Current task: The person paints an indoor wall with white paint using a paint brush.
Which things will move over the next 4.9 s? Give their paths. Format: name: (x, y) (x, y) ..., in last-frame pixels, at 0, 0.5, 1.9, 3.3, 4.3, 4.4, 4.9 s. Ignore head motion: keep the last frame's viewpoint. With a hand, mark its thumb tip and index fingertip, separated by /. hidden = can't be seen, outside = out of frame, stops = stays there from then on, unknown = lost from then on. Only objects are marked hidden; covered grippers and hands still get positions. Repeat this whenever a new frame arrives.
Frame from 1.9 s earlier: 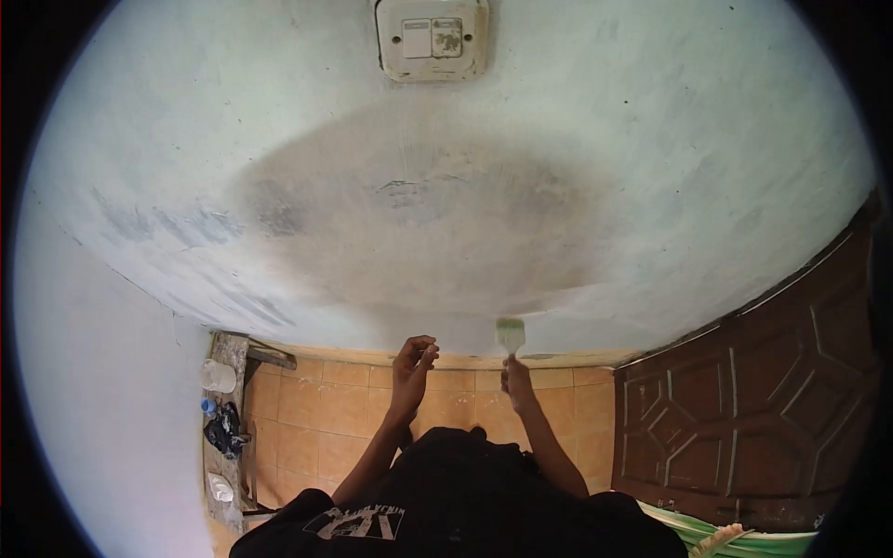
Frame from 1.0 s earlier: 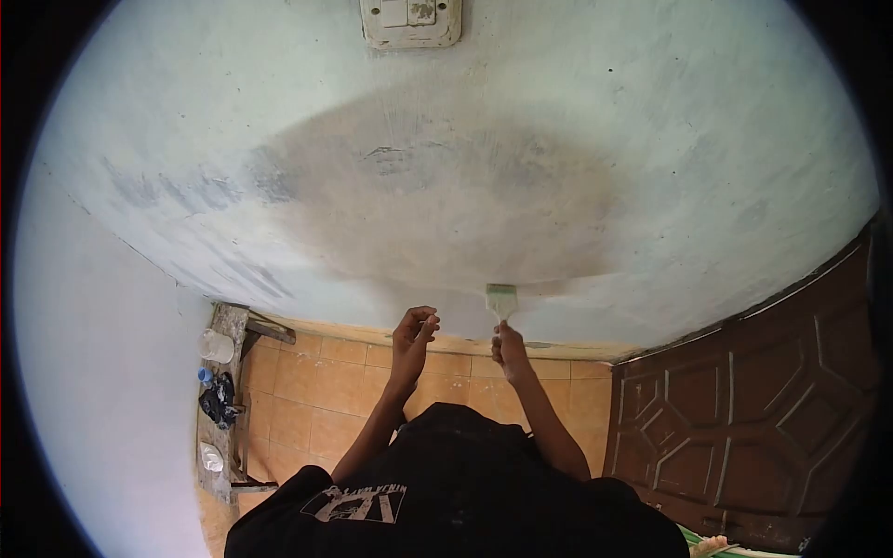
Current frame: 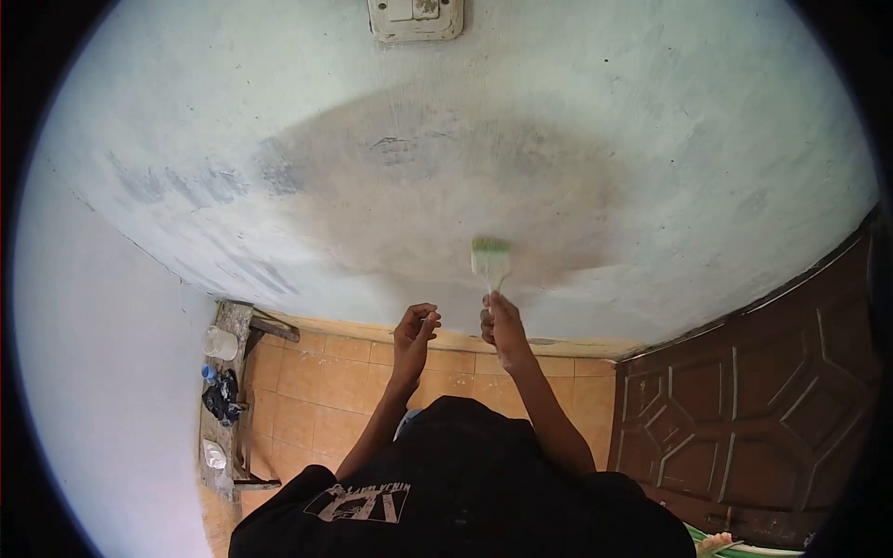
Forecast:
white paint brush with green-yellow bristles: (491, 268) (486, 293) (541, 229) (557, 250) (591, 225) (575, 239) (553, 270)
left hand: (435, 314)/(437, 310) (439, 316)/(442, 311) (420, 297)/(425, 295) (469, 306)/(472, 304) (509, 292)/(510, 289) (513, 289)/(513, 285) (499, 304)/(499, 301)
right hand: (496, 290)/(487, 308) (488, 311)/(480, 326) (536, 262)/(520, 277) (559, 282)/(545, 297) (591, 260)/(578, 279) (576, 270)/(563, 289) (559, 293)/(549, 309)

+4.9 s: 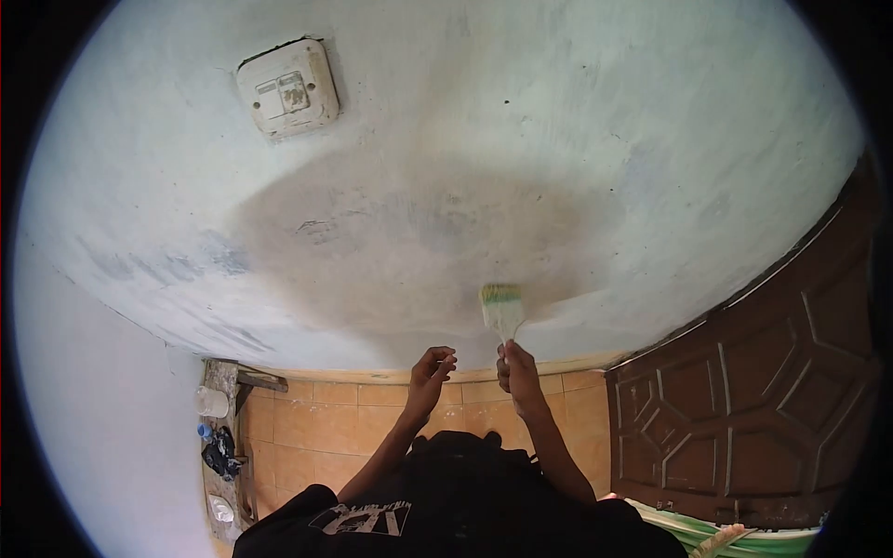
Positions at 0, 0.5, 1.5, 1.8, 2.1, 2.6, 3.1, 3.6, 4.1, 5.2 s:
white paint brush with green-yellow bristles: (502, 317) (507, 343) (524, 334) (563, 285) (520, 324) (515, 297) (491, 343) (505, 293) (484, 327) (496, 305)
left hand: (452, 358)/(453, 353) (465, 353)/(466, 349) (483, 358)/(483, 352) (496, 364)/(496, 359) (480, 367)/(480, 361) (447, 368)/(449, 364) (436, 357)/(438, 352) (430, 361)/(433, 356) unknown
right hand: (511, 340)/(503, 356) (512, 356)/(504, 372) (529, 353)/(522, 367) (567, 318)/(555, 338) (526, 348)/(519, 363) (520, 329)/(508, 349) (494, 358)/(485, 371) (503, 326)/(492, 342) (485, 348)/(476, 361) (502, 336)/(490, 355)

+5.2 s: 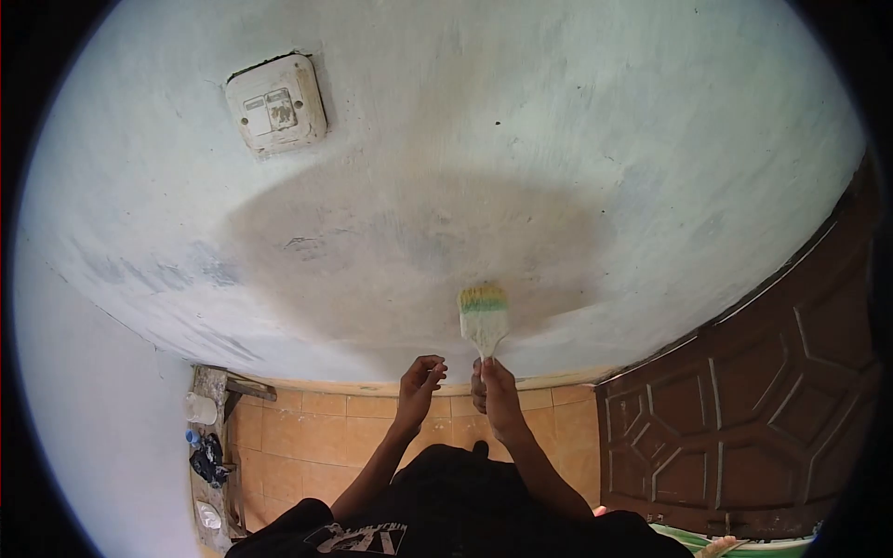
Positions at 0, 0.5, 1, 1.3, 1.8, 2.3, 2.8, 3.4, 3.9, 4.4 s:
white paint brush with green-yellow bristles: (484, 325) (482, 357) (507, 303) (483, 357) (505, 306) (481, 345) (495, 321) (501, 317) (483, 354) (495, 316)
right hand: (489, 356)/(477, 374) (485, 374)/(476, 387) (504, 336)/(493, 354) (485, 374)/(478, 385) (507, 342)/(496, 360) (486, 363)/(478, 377) (494, 350)/(486, 367) (502, 350)/(491, 369) (486, 373)/(480, 388) (497, 347)/(487, 365)

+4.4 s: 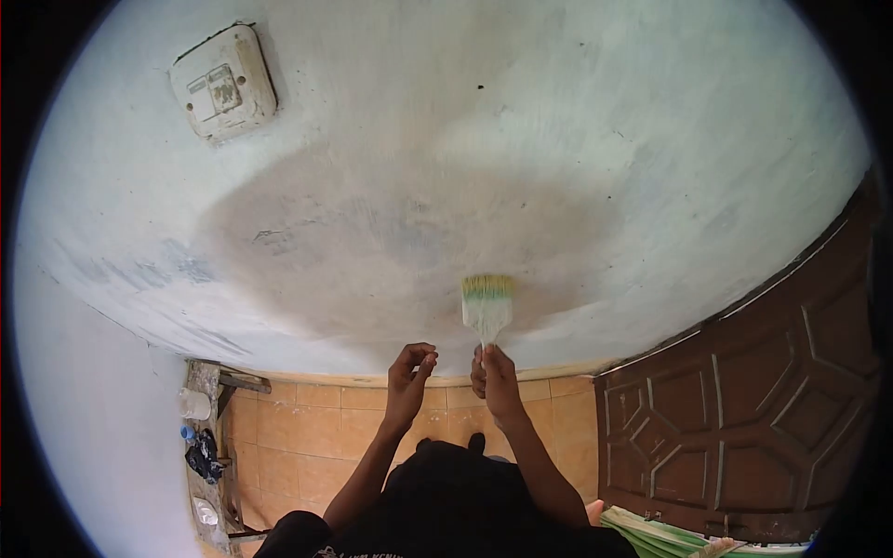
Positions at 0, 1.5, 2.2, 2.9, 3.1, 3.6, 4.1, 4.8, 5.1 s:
white paint brush with green-yellow bristles: (487, 312) (494, 309) (480, 324) (485, 331) (493, 317) (480, 337) (469, 358) (476, 328) (482, 350)
left hand: (433, 356)/(433, 351) (430, 351)/(431, 347) (432, 359)/(435, 353) (440, 368)/(442, 362) (440, 367)/(441, 361) (442, 373)/(444, 367) (436, 369)/(438, 363) stops
right hand: (488, 347)/(478, 366) (492, 348)/(481, 366) (487, 358)/(476, 377) (491, 362)/(478, 381) (496, 352)/(487, 371) (487, 360)/(478, 378) (478, 373)/(471, 389) (478, 357)/(469, 375) (484, 368)/(475, 383)

